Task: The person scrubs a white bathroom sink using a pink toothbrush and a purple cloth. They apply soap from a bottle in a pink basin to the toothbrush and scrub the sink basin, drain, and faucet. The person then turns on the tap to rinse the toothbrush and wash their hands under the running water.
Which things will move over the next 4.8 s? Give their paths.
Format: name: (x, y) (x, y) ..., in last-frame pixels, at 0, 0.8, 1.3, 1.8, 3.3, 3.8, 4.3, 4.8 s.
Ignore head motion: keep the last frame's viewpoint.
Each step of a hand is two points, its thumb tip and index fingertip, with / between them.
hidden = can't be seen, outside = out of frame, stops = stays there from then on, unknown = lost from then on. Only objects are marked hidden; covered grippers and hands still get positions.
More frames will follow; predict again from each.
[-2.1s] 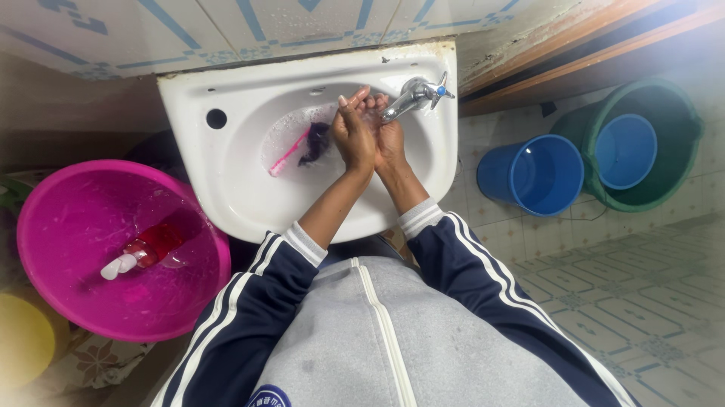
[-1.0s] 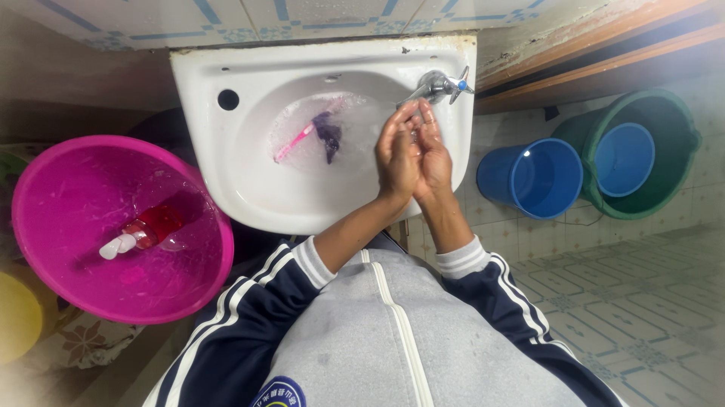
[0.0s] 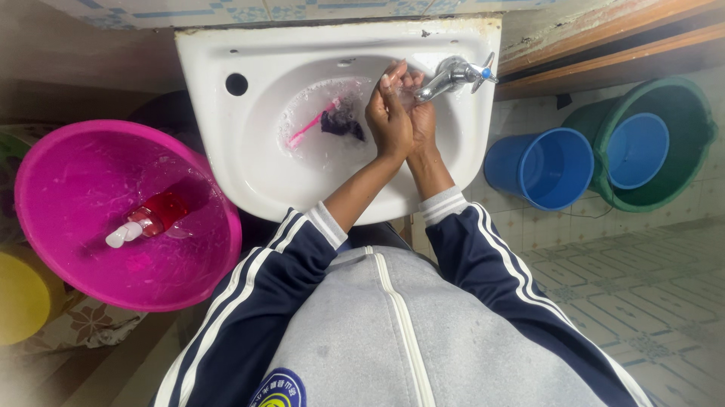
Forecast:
left hand: (386, 81)/(404, 68) (465, 53)/(490, 42) (510, 31)/(516, 59) (473, 60)/(485, 57) (419, 80)/(435, 73) (515, 29)/(503, 63) (415, 85)/(436, 73) (375, 84)/(393, 69)
right hand: (413, 81)/(411, 83) (495, 77)/(496, 77) (529, 59)/(508, 39) (508, 107)/(497, 91) (422, 121)/(422, 113) (531, 76)/(497, 45) (439, 117)/(425, 113) (419, 77)/(416, 80)

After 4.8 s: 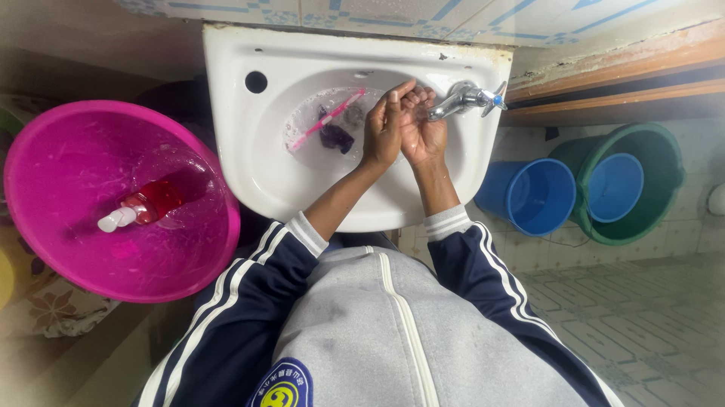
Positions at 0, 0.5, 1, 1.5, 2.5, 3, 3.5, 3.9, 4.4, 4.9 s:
pink toothbrush: (326, 120) (326, 120) (326, 120) (326, 120) (326, 120) (326, 120) (326, 120) (326, 120) (356, 119) (346, 114)
purple cloth: (335, 137) (335, 137) (335, 137) (335, 137) (335, 137) (335, 137) (335, 137) (335, 137) (335, 137) (350, 160)
left hand: (395, 95)/(411, 84) (493, 71)/(529, 66) (481, 79)/(512, 68) (425, 80)/(465, 55) (434, 80)/(456, 67) (461, 85)/(489, 63) (358, 75)/(386, 57) (341, 124)/(317, 89) (355, 142)/(350, 136) (343, 137)/(337, 118)
right hand: (434, 94)/(431, 97) (434, 143)/(441, 138) (514, 90)/(506, 65) (460, 119)/(454, 97) (409, 125)/(416, 112) (474, 83)/(455, 54) (433, 120)/(425, 105) (426, 104)/(430, 99) (426, 102)/(428, 104) (355, 162)/(359, 143)

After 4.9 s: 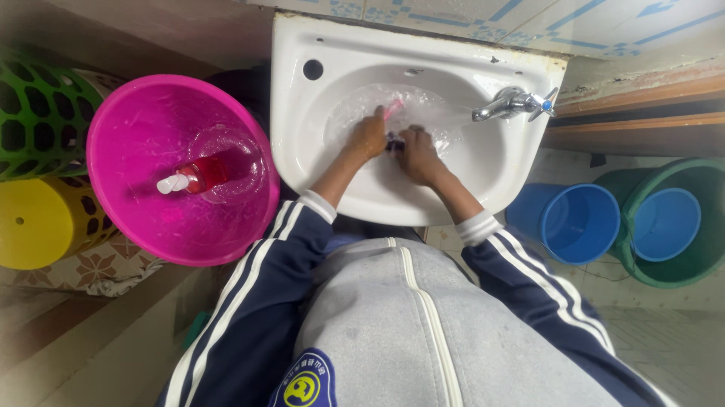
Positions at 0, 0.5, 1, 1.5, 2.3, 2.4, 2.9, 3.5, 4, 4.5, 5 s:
pink toothbrush: (389, 112) (359, 108) (355, 118) (354, 119) (389, 116) stops
purple cloth: (394, 144) (393, 140) (391, 142) (358, 182) (412, 138) (414, 140) (392, 144) (397, 147) (391, 143) (420, 139) (390, 140)
left hand: (383, 133)/(379, 115) (349, 127)/(349, 103) (348, 132)/(348, 111) (349, 128)/(350, 115) (386, 141)/(388, 134) (383, 138)/(383, 137) (376, 115)/(395, 114) (369, 123)/(363, 124) (376, 109)/(394, 141) (369, 118)/(371, 119) (380, 111)/(401, 115)
right hand: (392, 155)/(399, 139) (372, 146)/(385, 114) (372, 143)/(387, 113) (349, 193)/(352, 169) (396, 142)/(397, 135) (405, 134)/(407, 127) (396, 125)/(390, 132) (390, 138)/(397, 125) (416, 113)/(405, 138) (426, 120)/(456, 118) (408, 122)/(399, 117)

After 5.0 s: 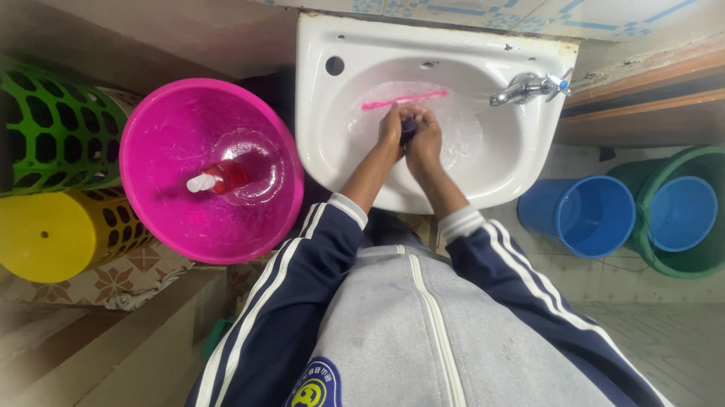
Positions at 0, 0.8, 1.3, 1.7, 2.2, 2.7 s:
purple cloth: (408, 129) (420, 117) (415, 111) (406, 123) (400, 117) (404, 104)
left hand: (393, 105)/(414, 109) (393, 112)/(407, 103) (399, 131)/(396, 127) (408, 127)/(406, 110) (389, 102)/(396, 111) (377, 92)/(382, 95)
right hand: (423, 113)/(413, 109) (407, 107)/(404, 97) (424, 91)/(412, 114) (425, 117)/(407, 111) (415, 121)/(408, 125) (424, 109)/(418, 107)

